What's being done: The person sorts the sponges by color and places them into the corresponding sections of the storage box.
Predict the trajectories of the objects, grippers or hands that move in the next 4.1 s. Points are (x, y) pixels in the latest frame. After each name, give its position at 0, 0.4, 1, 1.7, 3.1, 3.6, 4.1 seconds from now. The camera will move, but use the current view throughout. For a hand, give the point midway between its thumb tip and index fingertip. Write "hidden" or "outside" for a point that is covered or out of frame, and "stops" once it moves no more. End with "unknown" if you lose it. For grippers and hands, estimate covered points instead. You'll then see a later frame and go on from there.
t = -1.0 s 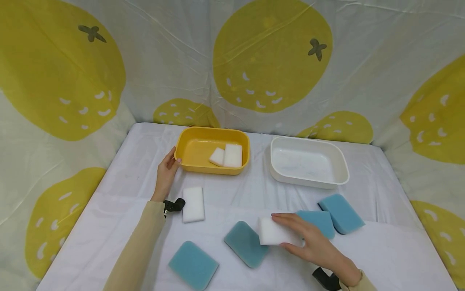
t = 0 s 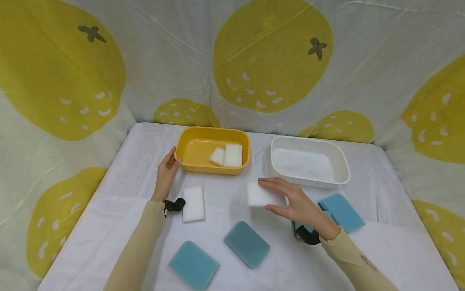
white sponge: (262, 194) (252, 181) (244, 167) (234, 153) (225, 148) (225, 152) (228, 154)
right hand: (268, 196) (259, 184) (251, 169) (240, 154) (230, 148) (231, 152) (235, 148)

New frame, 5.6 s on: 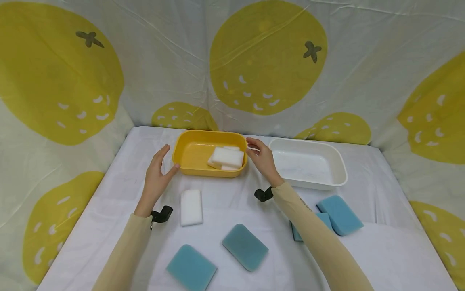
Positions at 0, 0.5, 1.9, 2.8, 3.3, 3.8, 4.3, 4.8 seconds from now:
white sponge: (191, 207) (191, 207) (191, 207) (192, 207) (194, 192) (195, 169) (198, 159) (198, 153)
left hand: (178, 156) (194, 181) (192, 210) (192, 207) (194, 194) (194, 172) (197, 161) (196, 154)
right hand: (251, 144) (253, 146) (252, 154) stops

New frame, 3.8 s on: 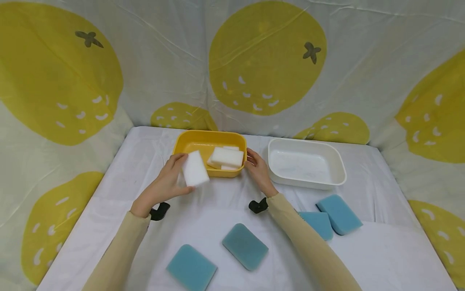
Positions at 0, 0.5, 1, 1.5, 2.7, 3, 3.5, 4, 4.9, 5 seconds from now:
white sponge: (195, 169) (198, 159) (198, 153) stops
left hand: (194, 172) (196, 161) (196, 154) (197, 154) (198, 151) (198, 152) (197, 153) (196, 151) (203, 163) (204, 167)

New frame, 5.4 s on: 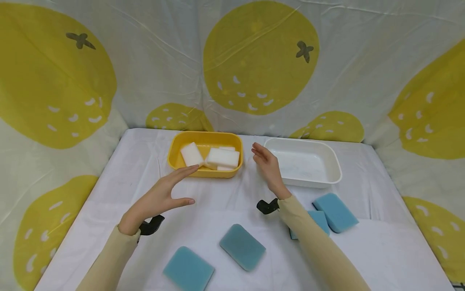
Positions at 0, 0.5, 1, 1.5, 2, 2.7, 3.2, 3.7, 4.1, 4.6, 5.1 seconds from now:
blue sponge: (188, 270) (188, 270) (188, 270) (188, 270) (188, 270) (189, 271) (187, 267) (195, 245) (214, 230) (233, 219) (254, 200)
left hand: (200, 185) (200, 213) (195, 239) (195, 254) (196, 266) (196, 273) (191, 267) (197, 243) (216, 228) (235, 216) (255, 197)
right hand: (259, 150) (274, 148) (293, 150) (311, 152) (334, 155) (347, 160) (348, 163) stops

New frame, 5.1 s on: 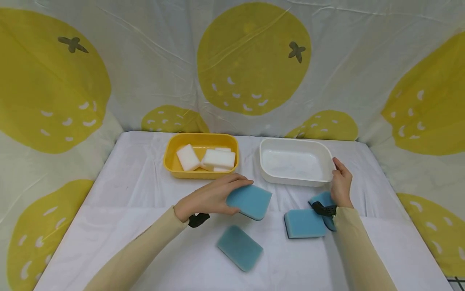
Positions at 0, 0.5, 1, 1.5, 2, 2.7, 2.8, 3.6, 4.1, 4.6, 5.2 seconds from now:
blue sponge: (249, 200) (264, 183) (272, 168) (274, 161) (277, 159) (283, 160) (283, 161) (283, 163) (278, 166) stops
left hand: (251, 197) (266, 180) (275, 165) (276, 159) (279, 157) (286, 157) (287, 158) (287, 160) (287, 161) (285, 163) (288, 172)

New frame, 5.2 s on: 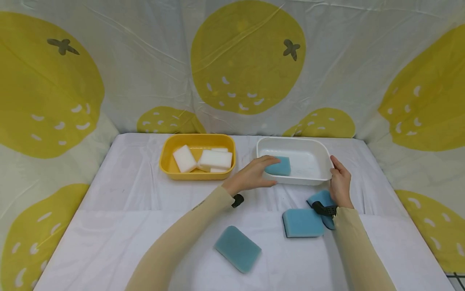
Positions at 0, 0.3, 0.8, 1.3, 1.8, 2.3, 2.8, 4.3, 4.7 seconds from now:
blue sponge: (303, 223) (303, 223) (303, 223) (303, 223) (303, 223) (304, 223) (303, 223) (295, 193) (292, 172)
left hand: (284, 172) (288, 184) (291, 206) (297, 217) (299, 222) (301, 225) (301, 225) (292, 192) (289, 173)

